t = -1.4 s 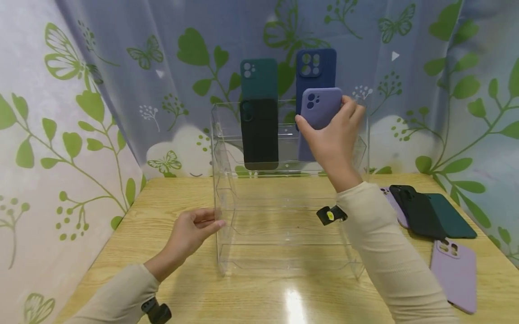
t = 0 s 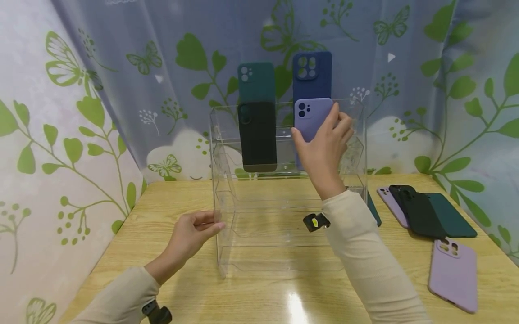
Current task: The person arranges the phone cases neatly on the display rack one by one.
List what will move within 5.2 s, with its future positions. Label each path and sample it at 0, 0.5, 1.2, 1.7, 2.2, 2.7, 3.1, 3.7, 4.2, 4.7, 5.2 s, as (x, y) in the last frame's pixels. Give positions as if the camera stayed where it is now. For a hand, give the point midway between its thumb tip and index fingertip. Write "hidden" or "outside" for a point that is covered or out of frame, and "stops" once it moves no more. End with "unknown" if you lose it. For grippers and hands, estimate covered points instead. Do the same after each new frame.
black phone case: (423, 216) (423, 216) (423, 216) (423, 216) (423, 216) (423, 216) (420, 216) (417, 214) (419, 206) (418, 192) (413, 174)
right hand: (312, 117) (316, 114) (369, 128) (411, 158) (416, 177) unknown

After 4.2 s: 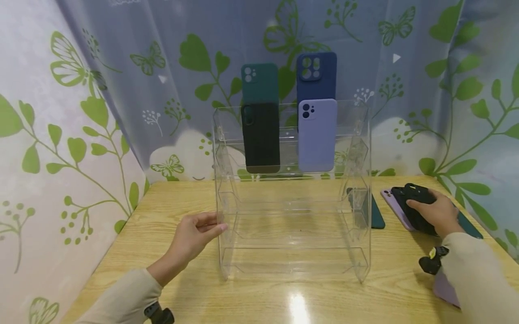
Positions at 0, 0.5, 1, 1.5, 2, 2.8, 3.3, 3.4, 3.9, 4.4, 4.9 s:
black phone case: (425, 209) (425, 195) (421, 176) (404, 159) (348, 158) (272, 165) (259, 176) stops
right hand: (411, 191) (412, 176) (408, 155) (399, 134) (344, 133) (272, 146) (257, 156) (256, 157) (260, 155) (261, 155) (263, 158)

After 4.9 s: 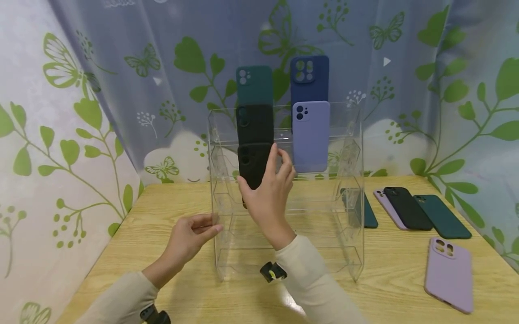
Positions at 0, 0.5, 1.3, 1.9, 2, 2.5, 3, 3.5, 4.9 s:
dark teal phone case: (360, 208) (360, 208) (360, 208) (360, 208) (360, 208) (360, 208) (359, 205) (366, 212) (375, 195)
right hand: (257, 159) (269, 165) (349, 175) (373, 180) (372, 181) (357, 189) (352, 200) (359, 207) (372, 184)

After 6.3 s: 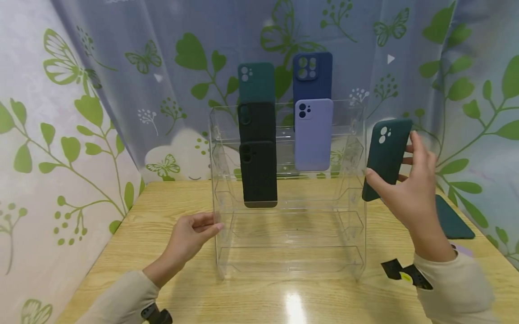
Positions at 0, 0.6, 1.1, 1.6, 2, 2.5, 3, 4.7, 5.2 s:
dark teal phone case: (387, 159) (335, 160) (315, 167) (313, 173) stops
right hand: (384, 151) (336, 150) (314, 158) (312, 164) (312, 165) (312, 166) (314, 167) (443, 221) (436, 237)

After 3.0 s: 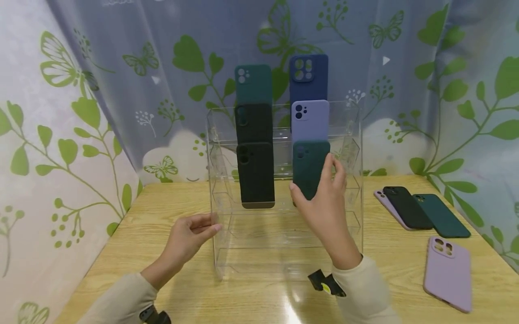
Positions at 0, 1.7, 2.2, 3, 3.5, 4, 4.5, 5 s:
large lilac phone case: (448, 274) (448, 274) (448, 274) (445, 272) (436, 255) (418, 234) (390, 214) (336, 202)
right hand: (310, 167) (440, 221) (433, 236) (427, 240) (417, 221) (404, 201) (386, 182) (332, 176)

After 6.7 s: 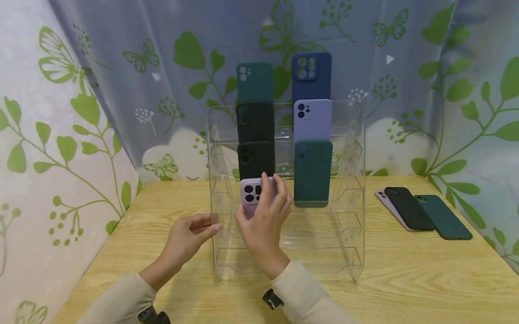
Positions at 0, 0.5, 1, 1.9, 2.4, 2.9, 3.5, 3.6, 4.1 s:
right hand: (253, 188) (253, 186) (252, 185) (254, 186) (286, 189) (341, 190) (388, 187) (394, 187) (397, 187)

